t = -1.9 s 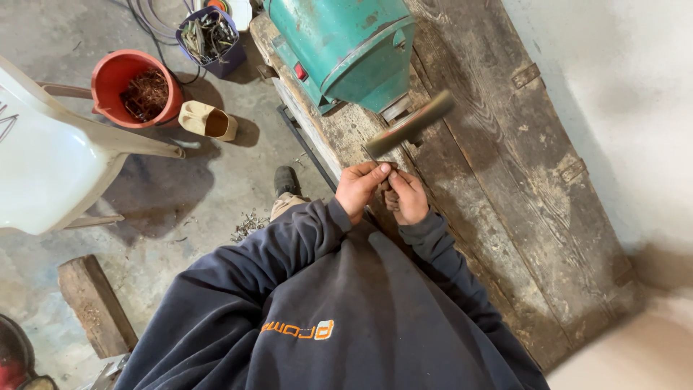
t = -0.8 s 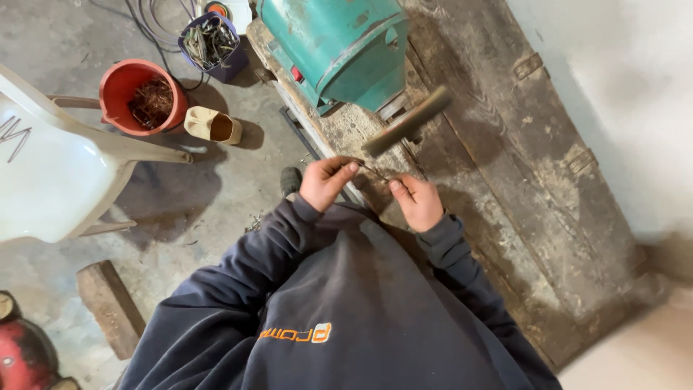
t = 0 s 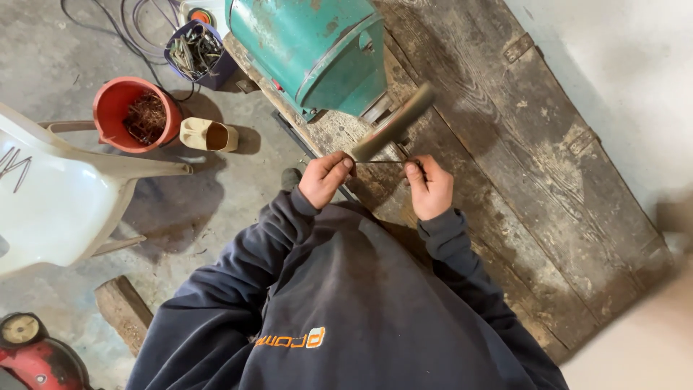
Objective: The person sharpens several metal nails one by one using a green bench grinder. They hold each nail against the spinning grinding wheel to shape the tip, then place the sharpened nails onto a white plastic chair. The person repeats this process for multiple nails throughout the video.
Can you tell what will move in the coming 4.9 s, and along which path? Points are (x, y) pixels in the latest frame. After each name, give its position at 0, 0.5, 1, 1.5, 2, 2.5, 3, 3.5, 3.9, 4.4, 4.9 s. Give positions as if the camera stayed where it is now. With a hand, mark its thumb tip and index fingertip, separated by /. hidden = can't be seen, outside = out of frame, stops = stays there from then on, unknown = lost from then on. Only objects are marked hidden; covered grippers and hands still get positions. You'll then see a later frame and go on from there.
long thin metal nail: (381, 161) (350, 157) (373, 159) (362, 158) (361, 157) (368, 158) (352, 156) (367, 157) (366, 154) (361, 153) (359, 153)
left hand: (348, 164)/(352, 171) (322, 154)/(325, 166) (342, 154)/(343, 171) (331, 155)/(334, 160) (331, 153)/(336, 167) (337, 151)/(341, 166) (327, 151)/(331, 161) (335, 150)/(342, 163) (337, 147)/(339, 159) (332, 142)/(335, 161) (328, 143)/(331, 163)
right hand: (408, 164)/(407, 165) (382, 161)/(384, 155) (400, 160)/(402, 159) (390, 160)/(391, 163) (393, 155)/(385, 165) (398, 154)/(392, 161) (383, 156)/(383, 153) (396, 154)/(390, 160) (398, 153)/(387, 163) (395, 150)/(386, 168) (391, 147)/(386, 169)

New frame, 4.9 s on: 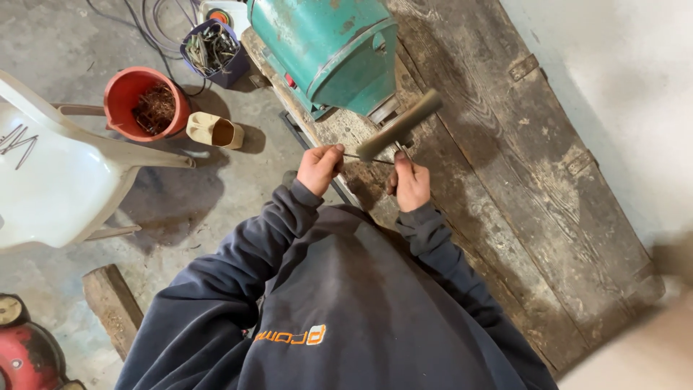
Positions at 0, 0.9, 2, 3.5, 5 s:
long thin metal nail: (368, 158) (370, 157) (372, 158) (364, 170) (374, 171)
left hand: (339, 146)/(340, 166) (341, 145)/(345, 160) (345, 153)/(349, 159) (348, 169)/(349, 162) (352, 165)/(357, 159)
right hand: (401, 155)/(394, 177) (399, 158)/(388, 165) (399, 164)/(397, 162) (373, 180)/(376, 176) (380, 181)/(387, 175)

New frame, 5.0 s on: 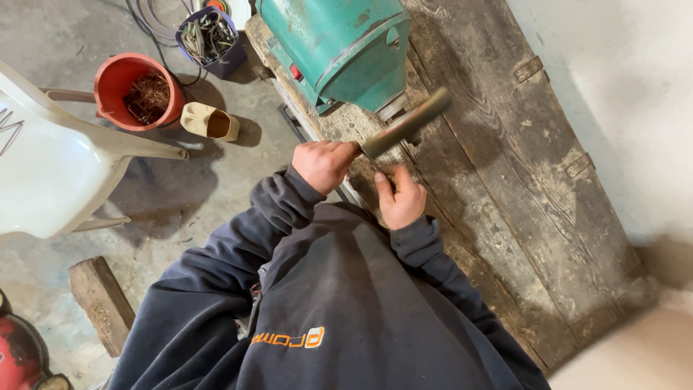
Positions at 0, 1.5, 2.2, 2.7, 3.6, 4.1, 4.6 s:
long thin metal nail: (371, 163) (373, 165) (365, 164) (372, 167) (382, 168) (391, 205) (326, 232)
left hand: (348, 156)/(353, 150) (349, 161)/(355, 157) (350, 154)/(348, 153) (359, 161)/(346, 160) (380, 174)/(382, 170) (337, 199)/(349, 181) (293, 233)/(301, 207)
right hand: (378, 173)/(384, 167) (380, 176)/(385, 180) (371, 173)/(379, 181) (378, 176)/(377, 188) (381, 178)/(371, 188) (390, 195)/(385, 194) (315, 234)/(319, 225)

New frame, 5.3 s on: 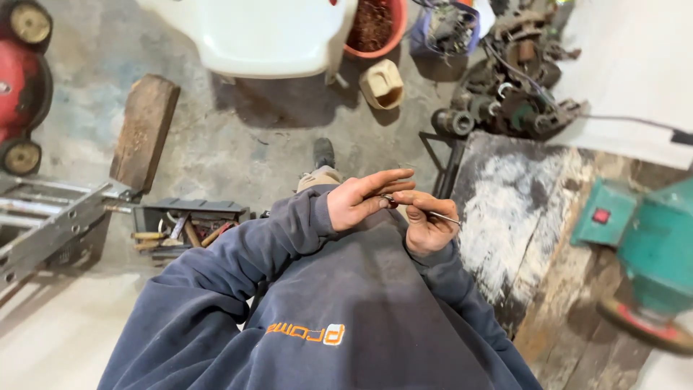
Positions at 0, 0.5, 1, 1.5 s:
long thin metal nail: (424, 211) (363, 122) (291, 63) (252, 62)
left hand: (386, 203)/(409, 171) (324, 129)/(338, 88) (253, 72)/(259, 22) (209, 62)/(229, 23)
right hand: (413, 209)/(422, 203) (349, 130)/(360, 120) (272, 68)/(276, 62) (229, 60)/(237, 52)

